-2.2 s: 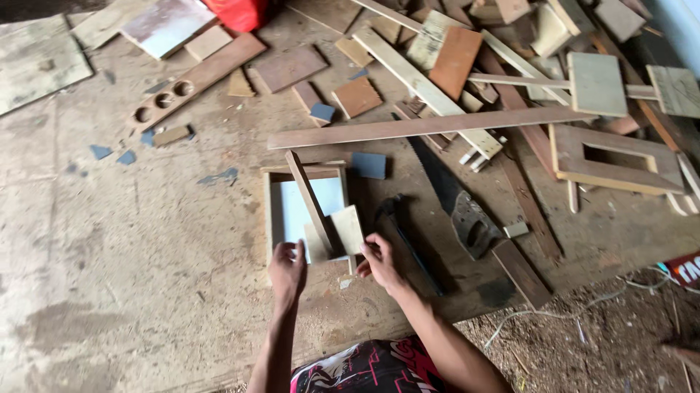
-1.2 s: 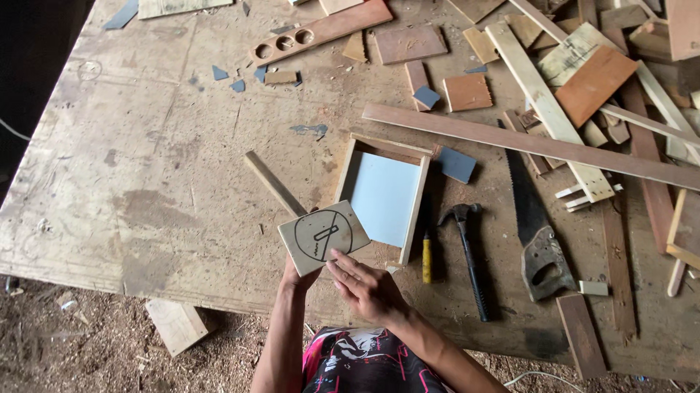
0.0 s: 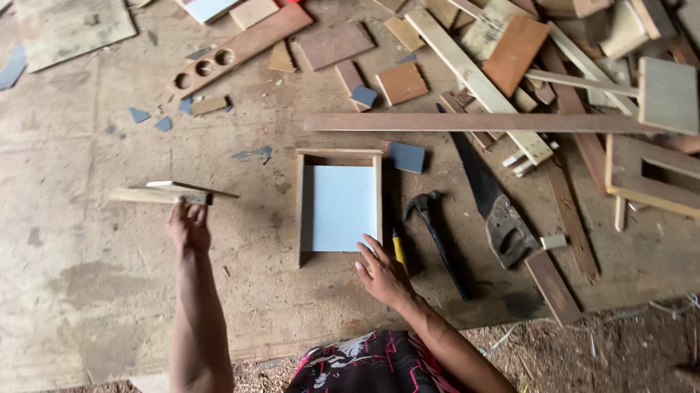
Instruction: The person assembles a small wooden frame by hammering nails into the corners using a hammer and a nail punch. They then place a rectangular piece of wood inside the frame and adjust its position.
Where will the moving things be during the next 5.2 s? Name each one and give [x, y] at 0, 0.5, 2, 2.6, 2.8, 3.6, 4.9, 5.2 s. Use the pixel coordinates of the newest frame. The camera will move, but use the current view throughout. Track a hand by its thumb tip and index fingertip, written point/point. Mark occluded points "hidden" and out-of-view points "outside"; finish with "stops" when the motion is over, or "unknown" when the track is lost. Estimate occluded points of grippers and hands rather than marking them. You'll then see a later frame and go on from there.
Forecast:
small wooden sign on a stick: [180, 193] [213, 184] stops
wooden frame with white panel: [340, 205] [340, 205] [336, 233] [336, 221] stops
long reddish-brown wood strip: [481, 123] [481, 123] [481, 123] [481, 123] [481, 123] [481, 123] [468, 88] [451, 121]
left hand: [174, 197]/[182, 195] [209, 194]/[211, 191] [294, 262]/[285, 266] [345, 253]/[334, 276] [378, 255]/[362, 261] [390, 245]/[389, 243] [381, 135]/[368, 112] [373, 169]/[353, 152]
right hand: [360, 265]/[361, 244] [364, 261]/[372, 243] [378, 282]/[384, 278] [399, 265]/[404, 266] [415, 264]/[420, 264] [395, 257]/[399, 260] [387, 189]/[385, 191] [384, 185]/[384, 185]

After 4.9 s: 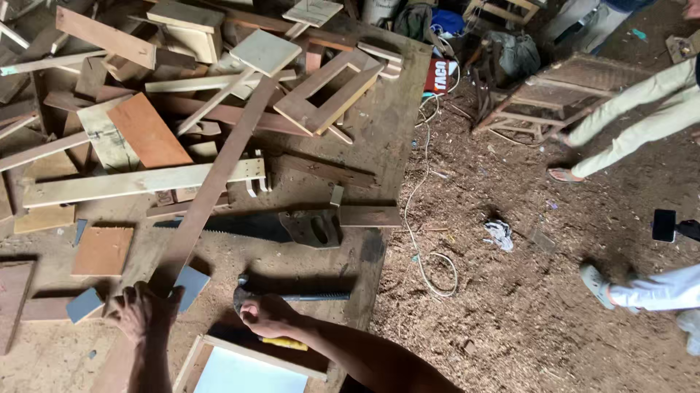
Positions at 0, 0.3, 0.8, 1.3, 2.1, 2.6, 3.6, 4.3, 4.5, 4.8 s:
wooden frame with white panel: [252, 371] [252, 371] [252, 371] [252, 371] [252, 371] outside outside stops
long reddish-brown wood strip: [202, 207] [222, 247] [261, 298] [267, 387] outside outside outside outside outside [265, 372]
left hand: [185, 289]/[147, 289] [214, 323]/[180, 333] outside outside outside outside outside outside [147, 378]/[140, 350] [189, 285]/[171, 256]
right hand: [245, 318]/[246, 320] [240, 322]/[239, 319] [232, 342]/[246, 351] [238, 388]/outside [280, 341]/[266, 300] [300, 345]/[298, 334] [310, 364]/[298, 334] outside/[231, 392] outside/[249, 362] [252, 368]/[254, 318]

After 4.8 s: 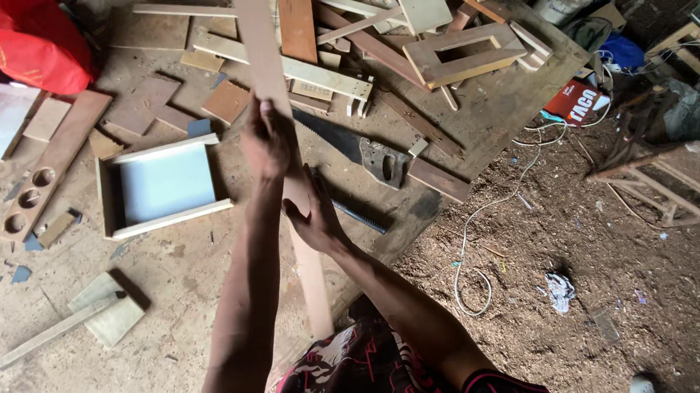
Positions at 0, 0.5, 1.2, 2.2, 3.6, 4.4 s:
wooden frame with white panel: [162, 186] [162, 186] [162, 186] [162, 186] [204, 217] [222, 298]
long reddish-brown wood strip: [279, 126] [291, 196] [250, 267] [228, 291] [191, 312] [191, 263]
left hand: [262, 99]/[260, 77] [328, 158]/[315, 163] [286, 220]/[288, 214] [266, 266]/[263, 261] [262, 247]/[252, 247] [192, 341]/[190, 343]
right hand: [281, 200]/[298, 163] [303, 225]/[300, 205] [366, 179]/[375, 161] [315, 264]/[315, 235] [303, 286]/[306, 257] [289, 284]/[296, 270]

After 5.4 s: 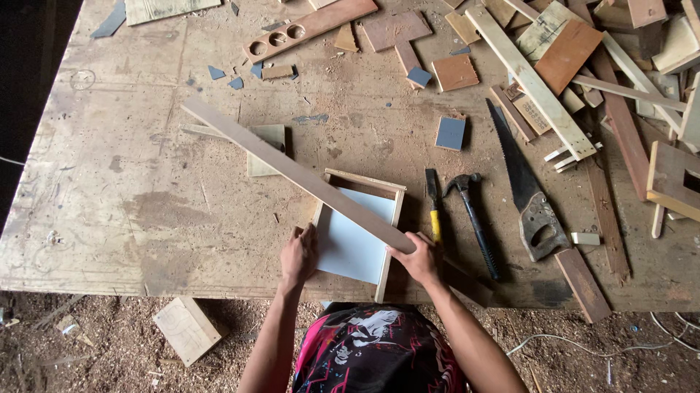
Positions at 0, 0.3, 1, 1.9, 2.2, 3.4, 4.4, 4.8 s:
wooden frame with white panel: [355, 234] [354, 234] [344, 226] [337, 193] [333, 193] [353, 195] [370, 209] [367, 209]
long reddish-brown wood strip: [339, 203] [344, 188] [349, 180] [341, 127] [353, 122] [338, 134] [332, 120] [330, 122]
left hand: [313, 234]/[311, 223] [310, 229]/[309, 220] [295, 220]/[294, 221] [295, 160]/[307, 152] [301, 147]/[315, 150] [332, 146]/[337, 149] [347, 167]/[344, 155] [344, 164]/[344, 159]
right hand: [388, 250]/[406, 234] [399, 227]/[419, 210] [406, 219]/[415, 216] [406, 212]/[409, 229] [406, 201]/[410, 221] [376, 225]/[382, 231] [362, 209]/[365, 206] [360, 208]/[366, 204]

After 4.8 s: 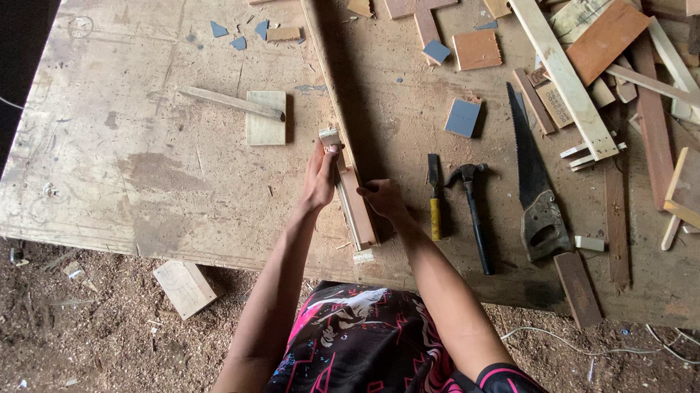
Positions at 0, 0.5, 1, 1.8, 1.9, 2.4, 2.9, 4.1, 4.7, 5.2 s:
wooden frame with white panel: [350, 199] [351, 196] [329, 211] [319, 216] [322, 216] [330, 218] [339, 217] [339, 227] stops
long reddish-brown wood strip: [331, 93] [331, 89] [350, 101] [351, 91] stops
left hand: [331, 147]/[337, 138] [333, 145]/[336, 132] [293, 161]/[296, 153] [267, 183]/[265, 205] [269, 184]/[267, 207] [296, 196]/[288, 213] [320, 206]/[315, 208] [345, 202]/[345, 205] [410, 117]/[408, 125] [445, 5]/[442, 15]
right hand: [357, 189]/[365, 185] [359, 188]/[368, 186] [389, 186]/[391, 193] [357, 229]/[376, 238] [359, 231]/[374, 238] [368, 229]/[376, 238] [382, 227]/[388, 237] [387, 213]/[392, 229] [437, 136]/[441, 155] [462, 23]/[465, 34]

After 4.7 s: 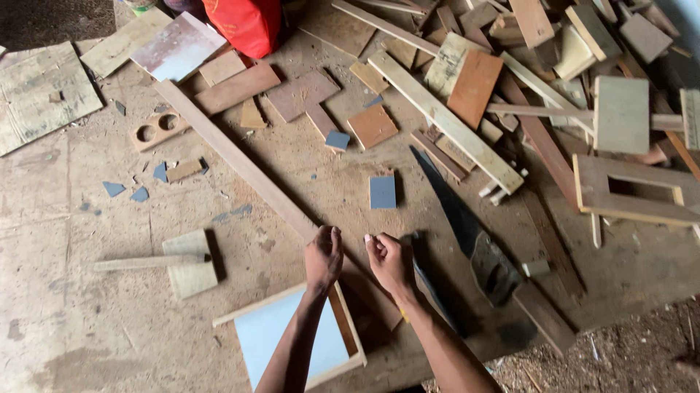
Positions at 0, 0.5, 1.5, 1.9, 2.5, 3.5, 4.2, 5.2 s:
rectangular tan plywood sheet: [339, 26] [339, 26] [339, 26] [312, 27] [323, 26] [298, 27] [309, 111] [346, 234]
left hand: [336, 228]/[336, 232] [335, 119]/[335, 126] [311, 39]/[320, 42] [312, 48]/[323, 52] [326, 56]/[325, 72] [295, 63]/[283, 76] [273, 124]/[273, 110] [323, 265]/[331, 260]
right hand: [366, 237]/[375, 252] [354, 133]/[359, 140] [337, 51]/[339, 56] [335, 46]/[338, 49] [344, 68]/[348, 77] [335, 52]/[335, 49] [346, 81]/[345, 77] [376, 243]/[380, 252]

